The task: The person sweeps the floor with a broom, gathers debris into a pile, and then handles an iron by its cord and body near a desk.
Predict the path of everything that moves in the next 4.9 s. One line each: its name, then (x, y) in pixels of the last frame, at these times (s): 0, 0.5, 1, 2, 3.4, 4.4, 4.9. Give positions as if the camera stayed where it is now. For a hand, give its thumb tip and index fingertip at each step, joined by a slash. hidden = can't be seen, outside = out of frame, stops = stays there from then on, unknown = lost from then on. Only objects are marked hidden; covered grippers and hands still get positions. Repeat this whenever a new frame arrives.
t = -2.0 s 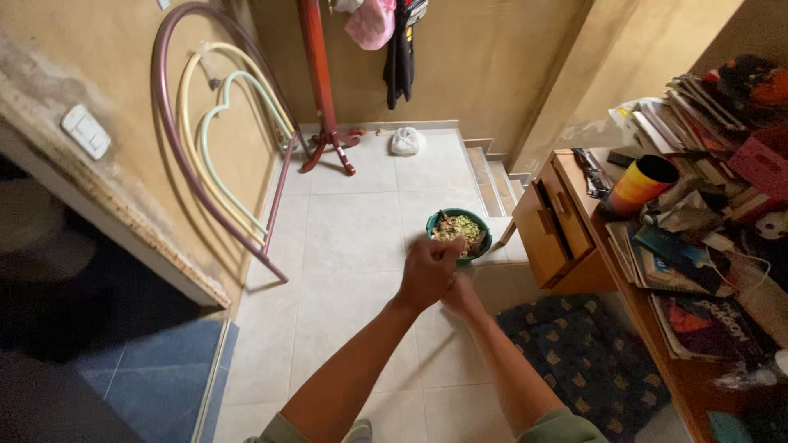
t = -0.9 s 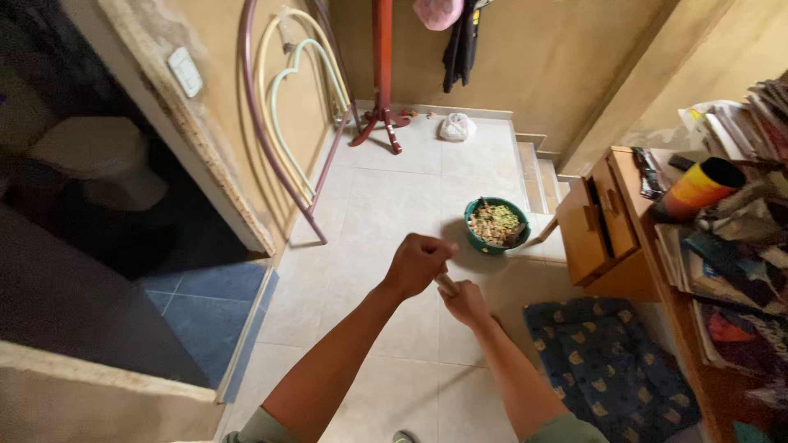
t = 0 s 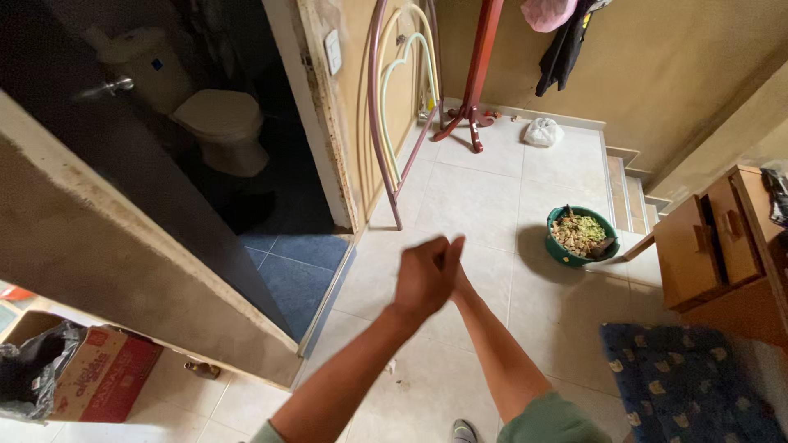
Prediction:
broom with wooden handle: (487, 306) (421, 338) (465, 332) (482, 439) outside outside outside
left hand: (462, 240)/(439, 267) (452, 255)/(434, 284) (505, 320)/(489, 326) (519, 431)/outside outside outside outside
right hand: (431, 246)/(425, 256) (403, 294)/(398, 284) (428, 324)/(439, 297) (452, 396)/(465, 397) outside outside outside

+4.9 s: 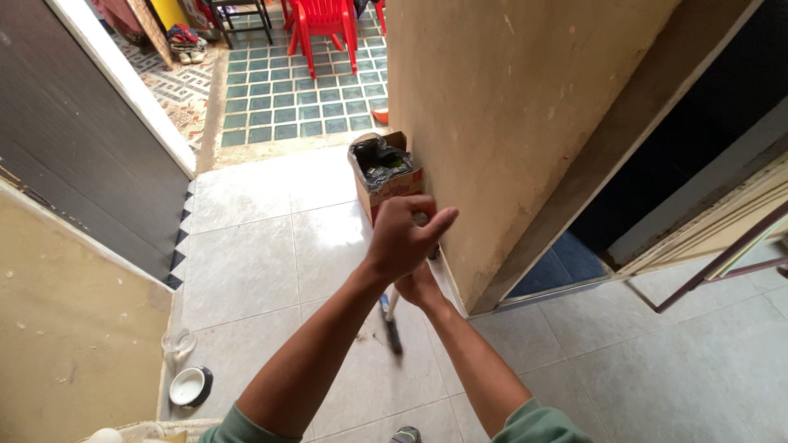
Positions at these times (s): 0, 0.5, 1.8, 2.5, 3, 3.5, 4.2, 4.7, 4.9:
broom with wooden handle: (399, 290) (416, 279) (524, 329) outside outside hidden hidden hidden hidden
left hand: (453, 213)/(435, 233) (429, 205)/(416, 238) (619, 277)/(569, 285) outside unknown
right hand: (387, 256)/(393, 230) (393, 279)/(407, 287) (515, 299)/(516, 323) outside outside unknown

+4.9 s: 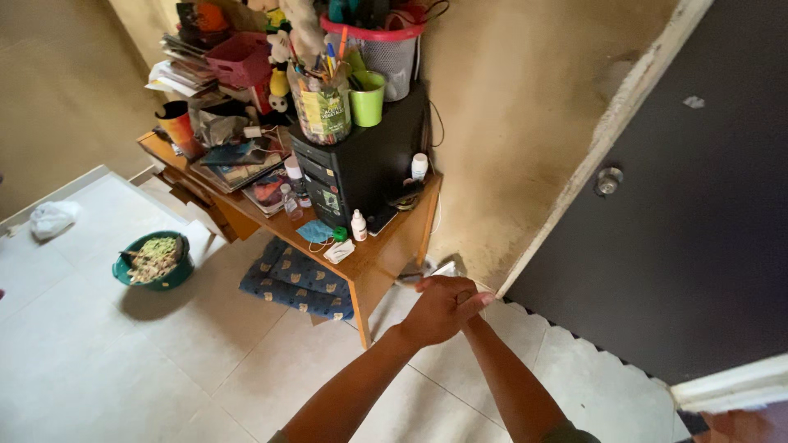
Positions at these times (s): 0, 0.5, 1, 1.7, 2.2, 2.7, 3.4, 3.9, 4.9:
broom with wooden handle: (425, 281) (432, 286) (440, 332) (441, 327) (487, 332) (513, 319) (459, 333) (443, 328) (417, 344)
left hand: (488, 299)/(471, 308) (471, 303)/(472, 307) (492, 237)/(475, 267) (498, 268)/(479, 282) (550, 263)/(520, 285) (525, 330)/(521, 331) (538, 245)/(510, 268) (501, 262)/(485, 277) (468, 245)/(452, 272)
right hand: (448, 285)/(429, 286) (431, 306)/(425, 296) (415, 313)/(414, 306) (432, 306)/(432, 294) (469, 300)/(472, 288) (492, 317)/(494, 305) (448, 305)/(451, 295) (430, 299)/(431, 289) (402, 314)/(402, 308)

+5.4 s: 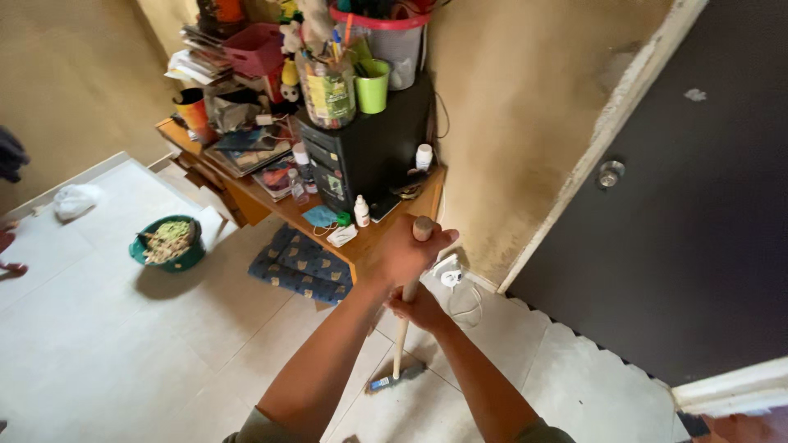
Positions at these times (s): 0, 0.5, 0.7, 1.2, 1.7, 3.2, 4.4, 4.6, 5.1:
broom with wooden handle: (405, 314) (416, 313) (442, 295) (434, 254) (425, 203) (481, 266) (346, 430) outside (443, 438)
left hand: (453, 235)/(429, 262) (470, 227)/(444, 254) (498, 225)/(481, 246) (517, 210)/(493, 230) (486, 175)/(473, 199) (533, 197)/(513, 218) (377, 387)/(354, 402) (395, 412)/(373, 423) outside
right hand: (386, 301)/(393, 301) (399, 285)/(402, 276) (419, 273)/(422, 256) (458, 234)/(446, 233) (432, 208)/(433, 206) (446, 250)/(442, 237) (345, 355)/(353, 331) (357, 372)/(380, 341) (440, 408)/(443, 415)

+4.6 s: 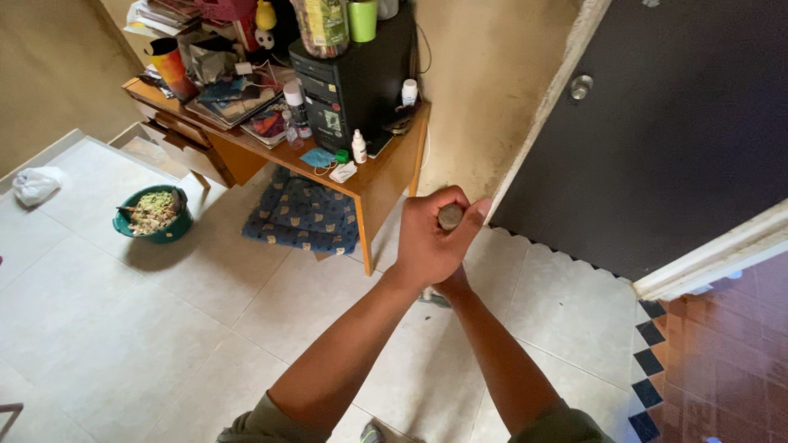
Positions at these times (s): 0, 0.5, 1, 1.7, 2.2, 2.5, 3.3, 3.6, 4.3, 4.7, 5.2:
broom with wooden handle: (438, 283) (473, 287) (400, 315) (378, 341) (360, 362) (385, 332) (282, 421) (295, 368) (341, 259) (349, 222) (356, 189)
left hand: (486, 205)/(465, 225) (513, 276)/(488, 296) (442, 272)/(421, 298) (378, 375)/(374, 390) (337, 395)/(329, 419) (359, 403)/(342, 442) outside (212, 419)/(189, 407) (359, 193)/(349, 178) (373, 132)/(363, 120) (376, 81)/(359, 59)
right hand: (407, 247)/(422, 220) (467, 290)/(470, 297) (385, 317)/(393, 323) (352, 330)/(331, 334) (319, 382)/(314, 369) (367, 372)/(377, 367) outside (245, 421)/(242, 405) (348, 251)/(344, 242) (359, 192)/(359, 188) (362, 135)/(360, 133)

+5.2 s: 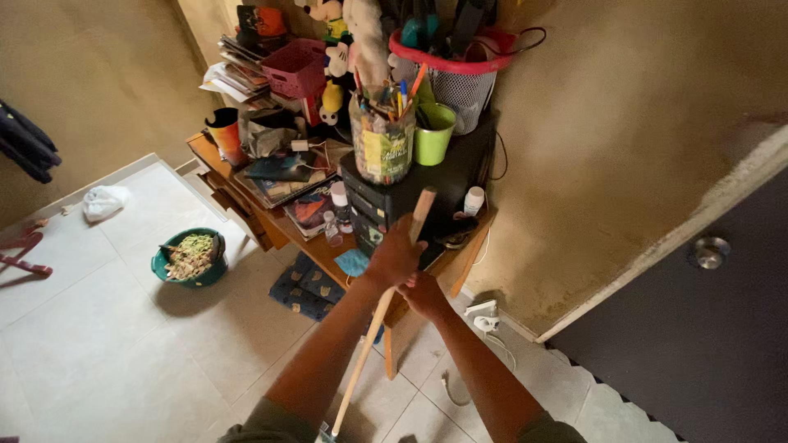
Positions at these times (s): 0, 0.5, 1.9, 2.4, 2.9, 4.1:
broom with wooden handle: (382, 310) (415, 241) (371, 369) stops
white clothes iron with cord: (483, 316) (483, 316) (483, 316) (472, 325) (478, 312) (415, 329)
left hand: (424, 243)/(409, 212) (452, 219)/(449, 209) (488, 325)/(480, 319) (487, 334)/(459, 321) (498, 330)/(475, 307) (488, 396)/(449, 367)
right hand: (396, 283)/(395, 276) (426, 260)/(423, 250) (504, 317)/(503, 313) (495, 313)/(478, 322) (504, 309)/(489, 311) (481, 319)/(455, 328)

